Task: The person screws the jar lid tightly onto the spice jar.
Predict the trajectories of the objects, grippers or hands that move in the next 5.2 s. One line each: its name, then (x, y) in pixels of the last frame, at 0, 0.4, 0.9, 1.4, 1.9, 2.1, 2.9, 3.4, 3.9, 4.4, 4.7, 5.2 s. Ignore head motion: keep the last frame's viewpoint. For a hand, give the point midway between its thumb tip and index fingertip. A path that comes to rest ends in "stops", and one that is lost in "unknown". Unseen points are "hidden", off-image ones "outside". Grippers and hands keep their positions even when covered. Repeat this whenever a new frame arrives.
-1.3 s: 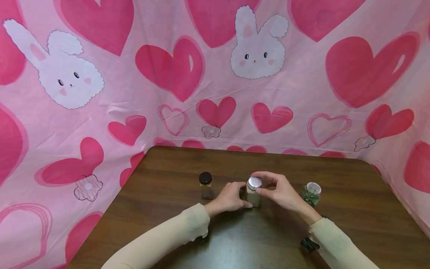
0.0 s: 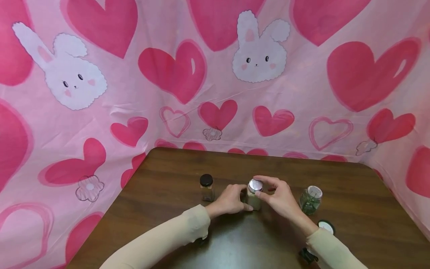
left hand: (253, 203) (252, 203) (252, 203) (252, 203) (253, 203) (252, 203) (251, 202) (251, 201) (245, 202) (255, 218) (267, 224) (284, 226)
right hand: (255, 187) (256, 187) (256, 187) (255, 187) (255, 188) (256, 188) (281, 197) (293, 202) (299, 206) (304, 208) (308, 210) (318, 212)

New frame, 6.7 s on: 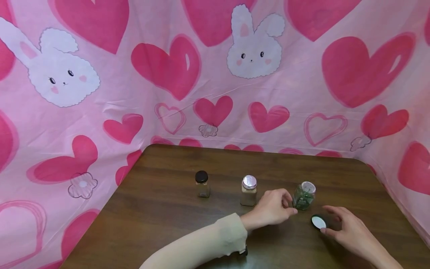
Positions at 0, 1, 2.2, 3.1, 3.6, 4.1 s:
dark lid with white liner: (318, 222) (319, 222) (319, 223) (318, 221) (320, 211) (322, 202)
left hand: (297, 209) (304, 203) (300, 203) stops
right hand: (324, 221) (317, 224) (317, 226) (318, 225) (320, 213) (322, 205)

